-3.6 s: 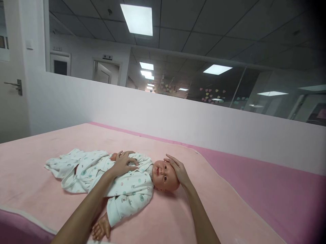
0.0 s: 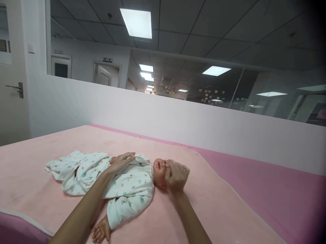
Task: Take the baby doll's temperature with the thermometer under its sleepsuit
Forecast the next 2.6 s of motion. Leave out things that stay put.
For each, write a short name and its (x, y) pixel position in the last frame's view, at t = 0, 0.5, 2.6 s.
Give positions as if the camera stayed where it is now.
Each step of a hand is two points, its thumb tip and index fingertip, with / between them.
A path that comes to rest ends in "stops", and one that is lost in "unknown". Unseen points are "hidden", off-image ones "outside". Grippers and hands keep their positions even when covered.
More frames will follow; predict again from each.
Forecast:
left hand: (136, 156)/(137, 160) (135, 154)/(137, 156) (145, 174)/(151, 165)
right hand: (167, 166)/(164, 163) (145, 164)/(143, 164) unknown

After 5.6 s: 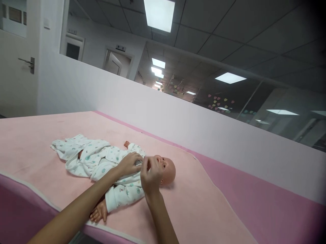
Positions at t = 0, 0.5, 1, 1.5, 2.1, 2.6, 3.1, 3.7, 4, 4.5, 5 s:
left hand: (143, 165)/(145, 164) (138, 157)/(145, 158) (141, 162)/(147, 160) stops
right hand: (144, 158)/(145, 154) (143, 168)/(139, 163) (144, 163)/(142, 160) (144, 163)/(142, 160) (144, 165)/(142, 160) (145, 164)/(142, 159) (144, 165)/(141, 159) (144, 164)/(141, 158) stops

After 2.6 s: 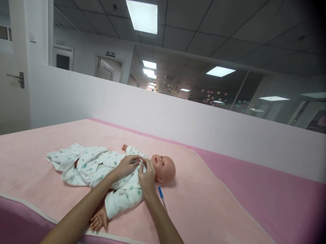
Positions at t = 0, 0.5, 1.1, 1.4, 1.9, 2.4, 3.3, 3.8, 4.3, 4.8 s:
left hand: (139, 163)/(145, 158) (140, 164)/(144, 160) (139, 163)/(140, 162) (141, 164)/(143, 166) (141, 164)/(143, 164) (140, 164)/(144, 164) (140, 165)/(141, 165) (142, 162)/(142, 164) (129, 155)/(131, 157) (130, 167)/(134, 163)
right hand: (144, 165)/(140, 160) (143, 166)/(140, 160) (143, 165)/(139, 159) (145, 167)/(140, 158) (144, 166)/(140, 156) (144, 166)/(140, 157) (147, 166)/(141, 160) (146, 165)/(141, 159) (136, 166)/(130, 164) (134, 168)/(132, 164)

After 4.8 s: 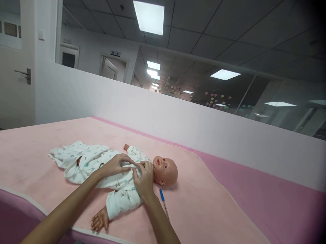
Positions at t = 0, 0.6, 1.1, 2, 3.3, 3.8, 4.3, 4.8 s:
left hand: (132, 168)/(136, 164) (130, 165)/(134, 166) (132, 165)/(133, 166) (118, 171)/(124, 162) (118, 166)/(121, 166) (118, 167)/(120, 164) (118, 167)/(119, 166) (117, 168)/(118, 167)
right hand: (136, 168)/(134, 165) (136, 165)/(136, 167) (138, 165)/(137, 166) (137, 171)/(128, 169) (124, 164)/(122, 166) stops

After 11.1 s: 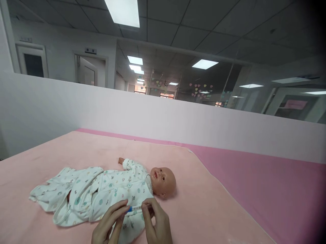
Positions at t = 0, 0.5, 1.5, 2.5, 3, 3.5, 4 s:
thermometer with blue cap: (140, 207) (162, 185) (168, 201) (172, 218) stops
right hand: (145, 204)/(142, 207) (171, 181)/(170, 185) (164, 203)/(162, 205) (146, 186)/(145, 180) stops

